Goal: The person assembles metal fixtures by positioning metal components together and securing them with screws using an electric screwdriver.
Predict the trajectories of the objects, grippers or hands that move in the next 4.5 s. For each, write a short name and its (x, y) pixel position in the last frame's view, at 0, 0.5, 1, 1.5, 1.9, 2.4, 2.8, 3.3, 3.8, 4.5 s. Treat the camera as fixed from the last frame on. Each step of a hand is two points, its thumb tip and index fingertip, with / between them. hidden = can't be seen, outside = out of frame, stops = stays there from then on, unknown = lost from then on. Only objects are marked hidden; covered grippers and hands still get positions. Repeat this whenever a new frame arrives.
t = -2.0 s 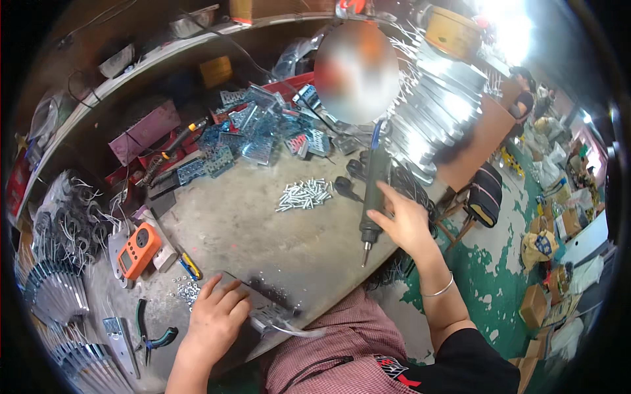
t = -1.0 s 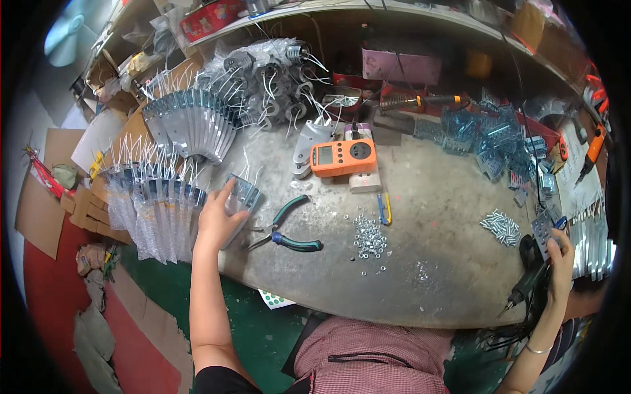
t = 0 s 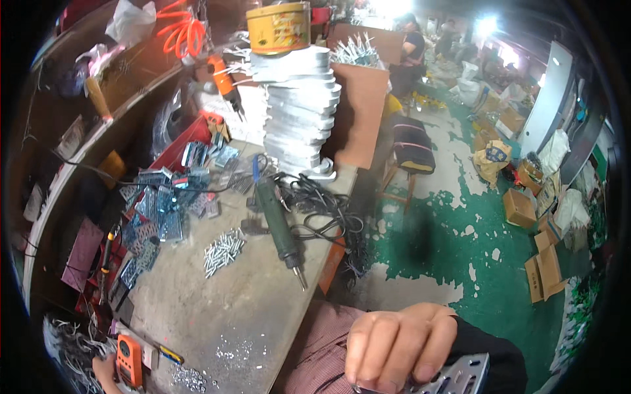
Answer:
grey tapered metal plate with white wires: hidden hidden hidden hidden hidden (197, 330) (213, 354) (230, 375) (218, 352) hidden
perforated metal bracket: (456, 377) (506, 384) (511, 368) (263, 351) (249, 345) (231, 337) (206, 351) (212, 360) (216, 350) (237, 343)
left hand: (108, 362)/(101, 365) (112, 383)/(92, 378) outside/(137, 385) (198, 374)/(158, 348) (209, 365)/(176, 345) (213, 362)/(190, 348) (207, 369)/(187, 363) (217, 369)/(194, 362) (217, 371)/(196, 361) (222, 367)/(208, 354)
right hand: (461, 376)/(436, 385) outside/(480, 392) (492, 389)/(501, 369) (273, 364)/(268, 372) (261, 361)/(254, 369) (248, 355)/(242, 360) (256, 381)/(262, 377) (321, 234)/(325, 201) (320, 223)/(324, 195) (218, 281)/(205, 266)

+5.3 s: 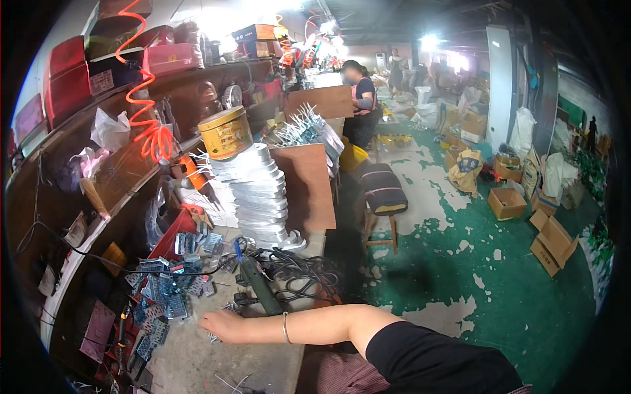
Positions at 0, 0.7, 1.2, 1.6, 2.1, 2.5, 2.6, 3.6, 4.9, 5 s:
right hand: (213, 330)/(208, 326) (234, 359)/(231, 359) (236, 361)/(230, 360) (241, 367)/(236, 367) (242, 363)/(234, 361) (241, 362)/(235, 360) (241, 361)/(236, 359) (280, 364)/(279, 358) (279, 372)/(280, 367) (280, 373)/(279, 368)

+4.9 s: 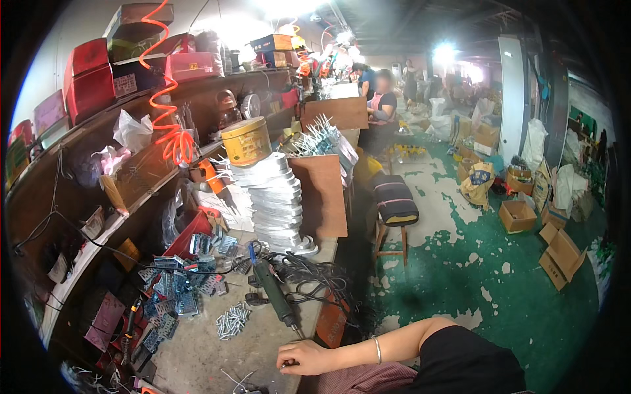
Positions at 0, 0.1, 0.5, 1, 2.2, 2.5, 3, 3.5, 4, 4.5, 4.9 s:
perforated metal bracket: hidden hidden outside outside (236, 390) (233, 393) outside (233, 390) outside (226, 390) (225, 392)
small silver screw: hidden hidden hidden (281, 368) outside outside (244, 393) (252, 388) (244, 381) (236, 374) (240, 386)
right hand: (284, 370)/(285, 366) (284, 371)/(284, 366) (284, 370)/(284, 364) (285, 370)/(283, 365) (240, 393)/(232, 391) outside outside/(247, 389) (260, 385)/(257, 382) (254, 392)/(251, 389) (242, 374)/(240, 371) (247, 384)/(243, 381)

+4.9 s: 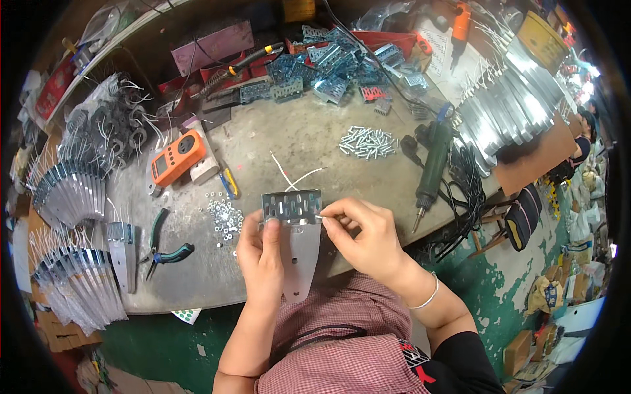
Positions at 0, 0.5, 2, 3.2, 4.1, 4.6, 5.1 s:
grey tapered metal plate with white wires: (298, 254) (295, 255) (296, 252) (289, 251) (299, 258) (300, 251) (297, 269)
perforated metal bracket: (292, 206) (290, 209) (296, 210) (289, 211) (289, 214) (290, 218) (282, 223)
dark green electric screwdriver: (434, 161) (434, 161) (379, 196) (436, 149) (444, 161) stops
small silver screw: hidden hidden (348, 194) (348, 194) (316, 222) (313, 227) hidden
left hand: (273, 218)/(275, 211) (267, 218)/(275, 217) (283, 219)/(277, 221) (269, 216)/(277, 219) (281, 223)/(278, 223) (291, 232)/(274, 223) (268, 235)/(255, 220)
right hand: (330, 222)/(331, 215) (354, 194)/(357, 190) (403, 203)/(376, 179) (443, 172)/(450, 142) (330, 228)/(327, 222) (324, 232)/(325, 229) (300, 237)/(305, 216)

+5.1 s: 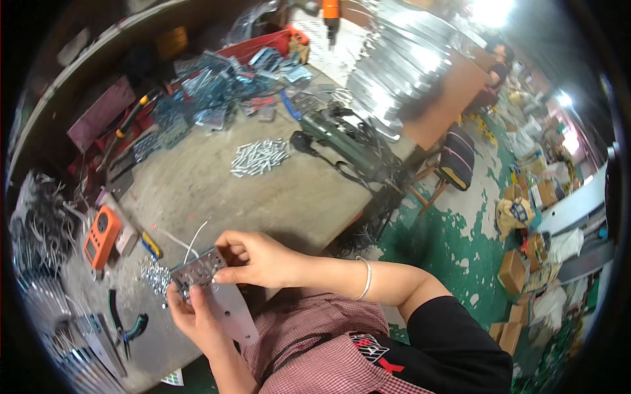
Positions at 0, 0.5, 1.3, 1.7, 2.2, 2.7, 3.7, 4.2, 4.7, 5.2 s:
grey tapered metal plate with white wires: (229, 308) (231, 291) (235, 280) (229, 278) (229, 278) (229, 278) (229, 282) (226, 284) (189, 269) (196, 271)
perforated metal bracket: (198, 271) (194, 251) (200, 250) (200, 250) (200, 250) (200, 250) (205, 257) (202, 260) (188, 256) (189, 255)
dark green electric screwdriver: (340, 144) (340, 144) (334, 137) (356, 120) (342, 170) (293, 180) (281, 189) (281, 193) (267, 188) (276, 190)
left hand: (193, 286)/(180, 275) (186, 281)/(182, 274) (221, 249)/(206, 263) (160, 304)/(155, 301) (174, 316)/(170, 310) (177, 306)/(172, 302) (206, 273)/(201, 271) (219, 274)/(202, 276) (196, 279)/(185, 280) (193, 272)/(182, 266)
right hand: (220, 277)/(218, 255) (209, 254)/(204, 238) (354, 163)/(355, 130) (363, 138)/(370, 109) (359, 141)/(322, 129) (308, 144)/(286, 148) (295, 152)/(277, 159) (297, 155)/(276, 162) (272, 167)/(252, 172) (275, 169)/(265, 174)

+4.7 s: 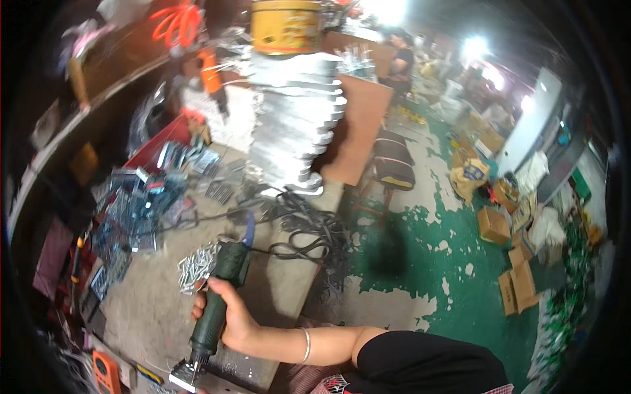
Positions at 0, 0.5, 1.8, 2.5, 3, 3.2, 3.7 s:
grey tapered metal plate with white wires: (189, 384) (196, 381) (204, 377) (204, 372) (204, 375) (212, 369) hidden
perforated metal bracket: (183, 374) (184, 371) (233, 388) (237, 381) (236, 384) (239, 379) hidden
dark green electric screwdriver: (219, 298) (229, 296) (240, 307) (245, 308) (243, 308) (249, 301) (233, 303)
left hand: (200, 391)/(191, 393) (194, 386)/(183, 380) outside outside outside (221, 392)/(215, 391) outside
right hand: (214, 281)/(200, 289) (218, 281)/(212, 285) (242, 267)/(222, 274) (242, 273)/(225, 280) (241, 274)/(226, 282) (249, 267)/(235, 276) (225, 287)/(215, 297)

